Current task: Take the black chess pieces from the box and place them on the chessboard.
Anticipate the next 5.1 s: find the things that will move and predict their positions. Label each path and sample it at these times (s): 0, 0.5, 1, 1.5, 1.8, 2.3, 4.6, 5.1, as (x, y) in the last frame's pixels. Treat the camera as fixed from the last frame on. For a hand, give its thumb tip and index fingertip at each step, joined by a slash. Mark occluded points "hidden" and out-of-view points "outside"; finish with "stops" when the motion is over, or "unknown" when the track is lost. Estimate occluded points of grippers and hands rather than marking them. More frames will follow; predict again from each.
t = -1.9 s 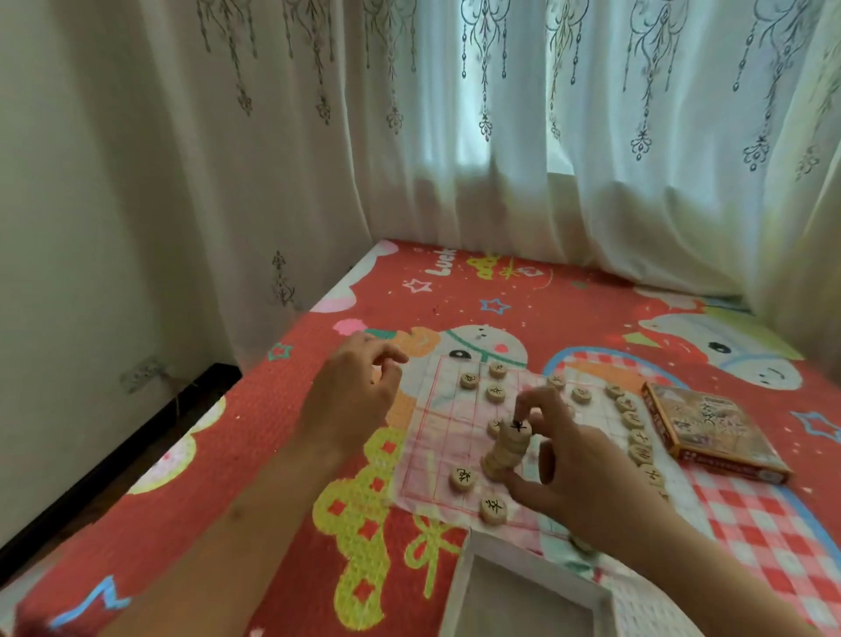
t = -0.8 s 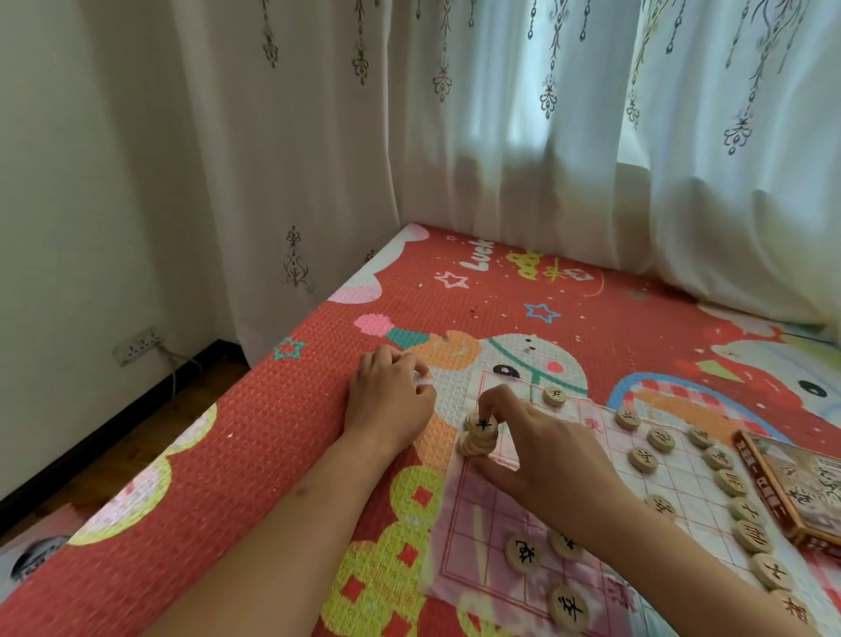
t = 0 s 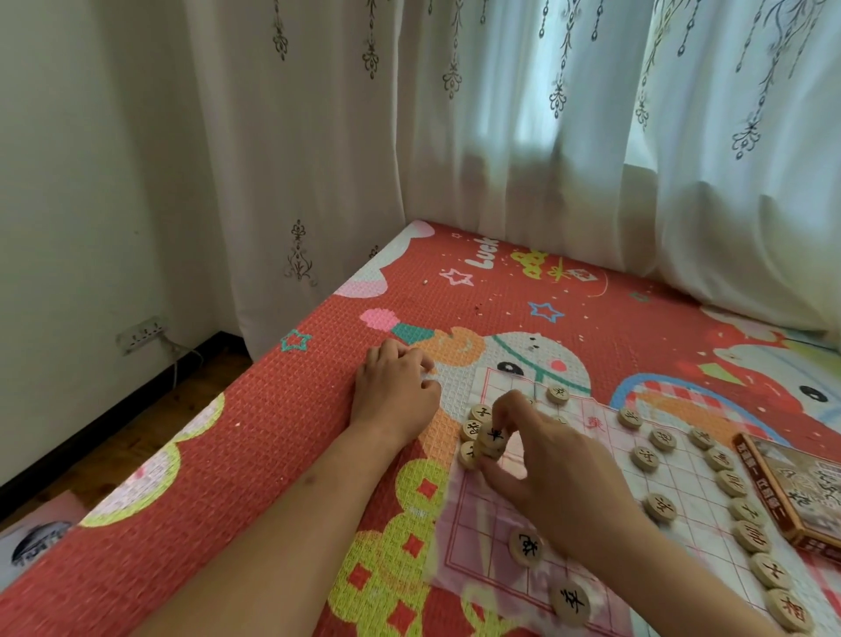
bunch of six black-lettered wooden chess pieces: (484, 437) (480, 409) stops
left hand: (431, 373)/(431, 359) (442, 377)/(443, 356) (457, 383)/(469, 372) (454, 389)/(474, 372) (467, 392)/(474, 369) (466, 391)/(467, 366) stops
right hand: (474, 457)/(502, 433) (476, 396)/(491, 376) (488, 379)/(501, 369) (497, 367)/(500, 367) (517, 402)/(512, 396) (635, 604)/(599, 561) unknown

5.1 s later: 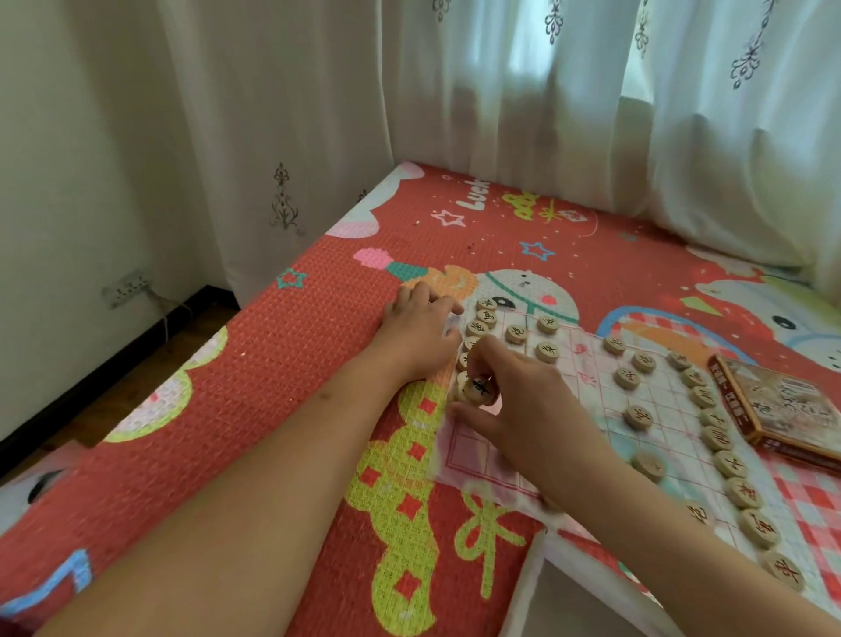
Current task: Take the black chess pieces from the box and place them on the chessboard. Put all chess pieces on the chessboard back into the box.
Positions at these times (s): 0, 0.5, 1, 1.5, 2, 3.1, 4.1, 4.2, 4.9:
white cardboard box tray: (578, 604) (578, 604) (578, 604) (578, 604) outside outside outside stops
bunch of three black-lettered wooden chess pieces: (478, 390) (461, 421) (456, 427) stops
left hand: (458, 322)/(461, 303) (459, 323)/(460, 304) (456, 323)/(458, 304) (473, 307)/(468, 298) (498, 451)/(458, 439) (763, 622)/outside (412, 473)/(418, 415) stops
right hand: (448, 407)/(474, 381) (438, 446)/(469, 417) (430, 489)/(465, 453) (586, 563)/(600, 546) outside outside outside outside outside

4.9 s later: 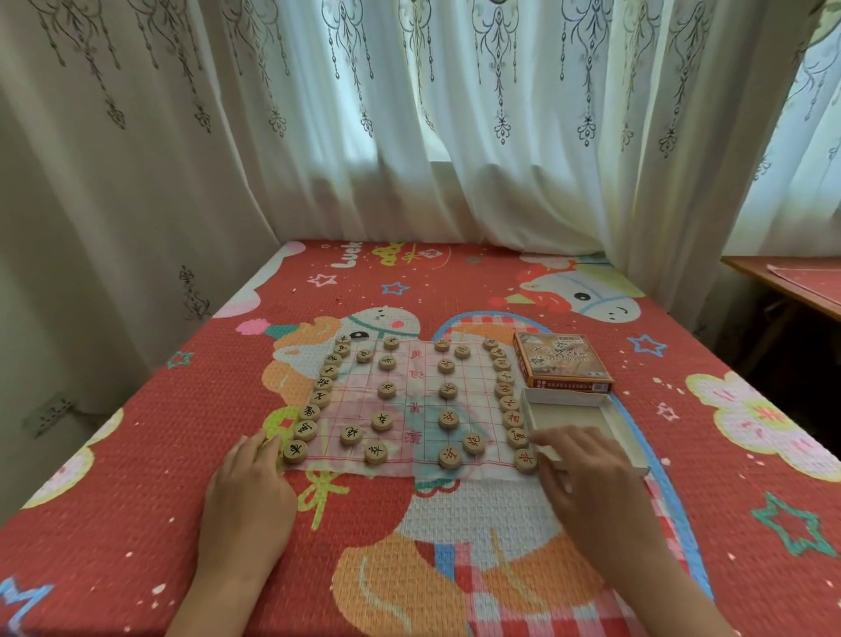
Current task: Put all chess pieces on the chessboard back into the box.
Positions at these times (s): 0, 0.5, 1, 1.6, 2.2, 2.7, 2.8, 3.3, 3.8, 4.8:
bunch of nine red-lettered wooden chess pieces: (506, 391) (506, 391) (514, 422) (518, 405) (508, 381) (511, 367) (514, 358) (508, 351) (546, 359) (505, 340)
left hand: (268, 472)/(274, 429) (273, 469)/(276, 432) (277, 468)/(278, 430) (288, 466)/(280, 433) (290, 463)/(282, 433) (290, 463)/(283, 432) (290, 465)/(283, 434) (289, 469)/(284, 440) (436, 438)/(440, 385) (490, 471)/(512, 414)
right hand: (537, 467)/(532, 444) (515, 479)/(525, 462) (507, 442)/(517, 432) (507, 410)/(519, 400) (493, 385)/(512, 364) (497, 373)/(515, 347) (498, 363)/(517, 340) (494, 357)/(512, 333) (508, 376)/(555, 345) (491, 349)/(508, 320)

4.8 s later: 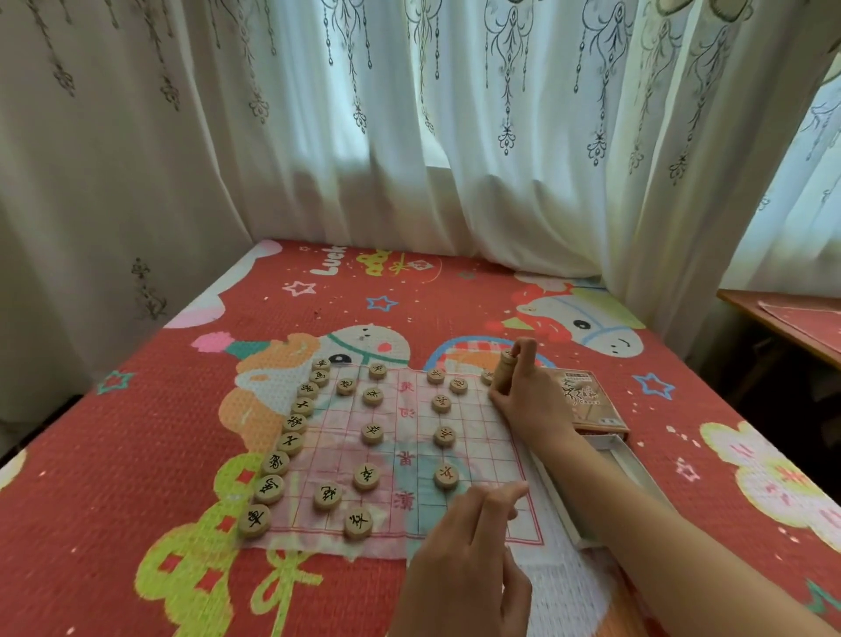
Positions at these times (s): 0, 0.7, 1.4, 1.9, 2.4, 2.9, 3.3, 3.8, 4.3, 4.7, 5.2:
bunch of nine red-lettered wooden chess pieces: (505, 372) (493, 356) (491, 356) (496, 350) (567, 425) (585, 452) (563, 463) (552, 456) (560, 475) (582, 482) (548, 444)
left hand: (509, 567)/(539, 493) (494, 565)/(523, 489) (475, 546)/(496, 480) (475, 547)/(495, 479) (594, 484)/(573, 401) (585, 454)/(588, 440) (556, 434)/(567, 429) (561, 465)/(564, 442) (574, 487)/(578, 455) (616, 512)/(605, 483) (583, 462)/(573, 438)
right hand: (493, 386)/(515, 355) (490, 372)/(500, 342) (486, 374)/(494, 346) (489, 369)/(505, 341) (557, 423)/(536, 421) (579, 448)/(561, 450) (587, 452)/(582, 454) (566, 447)/(560, 443) (580, 453)/(571, 462) (588, 465)/(568, 479) (593, 494)/(591, 493)

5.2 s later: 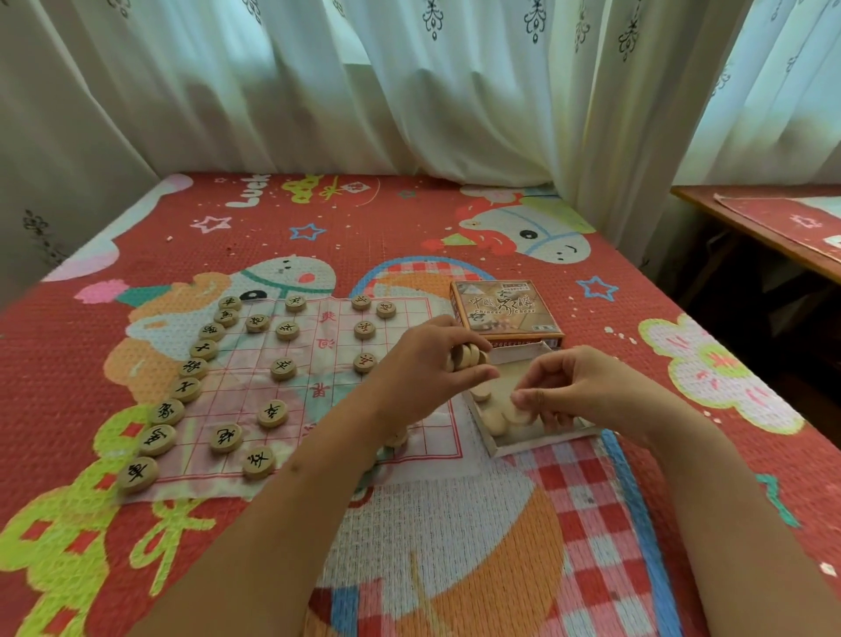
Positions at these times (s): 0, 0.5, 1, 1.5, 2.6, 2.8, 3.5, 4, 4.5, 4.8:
bunch of nine red-lettered wooden chess pieces: (467, 357) (485, 367) (476, 371) (484, 380) (501, 407) (506, 412) (511, 413) (490, 407) stops
bunch of seven red-lettered wooden chess pieces: (365, 363) (365, 363) (365, 363) (365, 363) (365, 363) (365, 363) (365, 363) (365, 363) (365, 363) (394, 440)
left hand: (501, 371)/(494, 348) (519, 380)/(515, 350) (486, 332)/(467, 326) (493, 341)/(481, 294) (495, 366)/(514, 294) (501, 375)/(515, 283) (505, 375)/(526, 309) (479, 361)/(491, 296) (267, 323)/(290, 307) (193, 342)/(219, 330)
right hand: (511, 402)/(513, 401) (512, 344)/(492, 360) (496, 361)/(506, 362) (501, 353)/(491, 357) (488, 355)/(489, 374) (483, 362)/(469, 357) (518, 401)/(524, 401) (545, 382)/(543, 387) (456, 417)/(458, 397) (380, 439)/(384, 428)

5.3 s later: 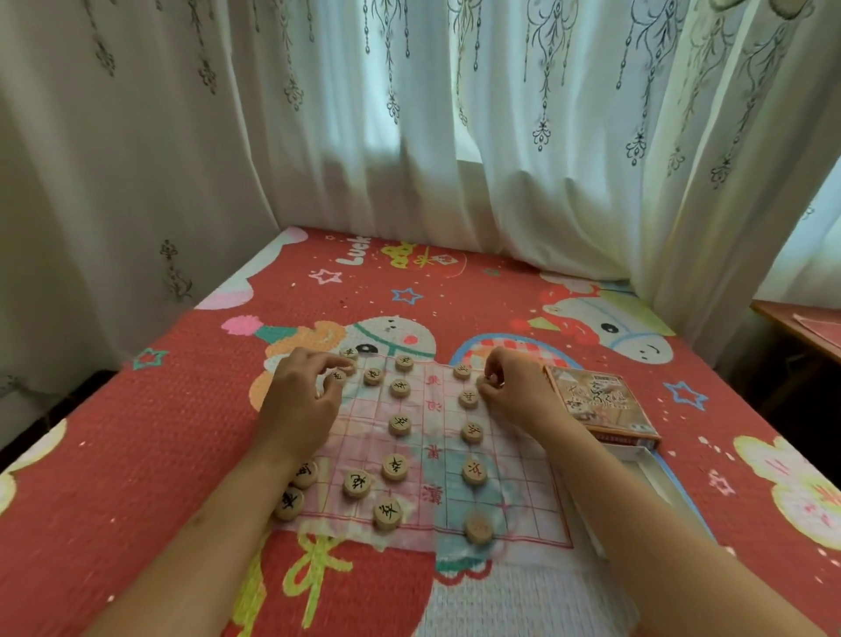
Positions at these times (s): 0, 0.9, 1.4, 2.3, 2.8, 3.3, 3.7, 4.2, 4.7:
bunch of seven red-lettered wooden chess pieces: (489, 382) (472, 393) (484, 425) (526, 475) (616, 487) (638, 491) (628, 464) (620, 477) (622, 484)
left hand: (336, 374)/(353, 364) (323, 371)/(342, 356) (325, 371)/(342, 356) (457, 441)/(484, 403) (638, 514)/(662, 484) (645, 499)/(658, 490) (635, 474)/(645, 462) (629, 462)/(637, 450) (636, 459)/(640, 456)
right hand: (484, 382)/(487, 375) (462, 402)/(472, 379) (470, 446)/(487, 412) (491, 502)/(537, 455) (648, 484)/(604, 467) (687, 484)/(697, 495) (683, 479)/(674, 479) (680, 479)/(673, 486) (689, 484)/(673, 483)

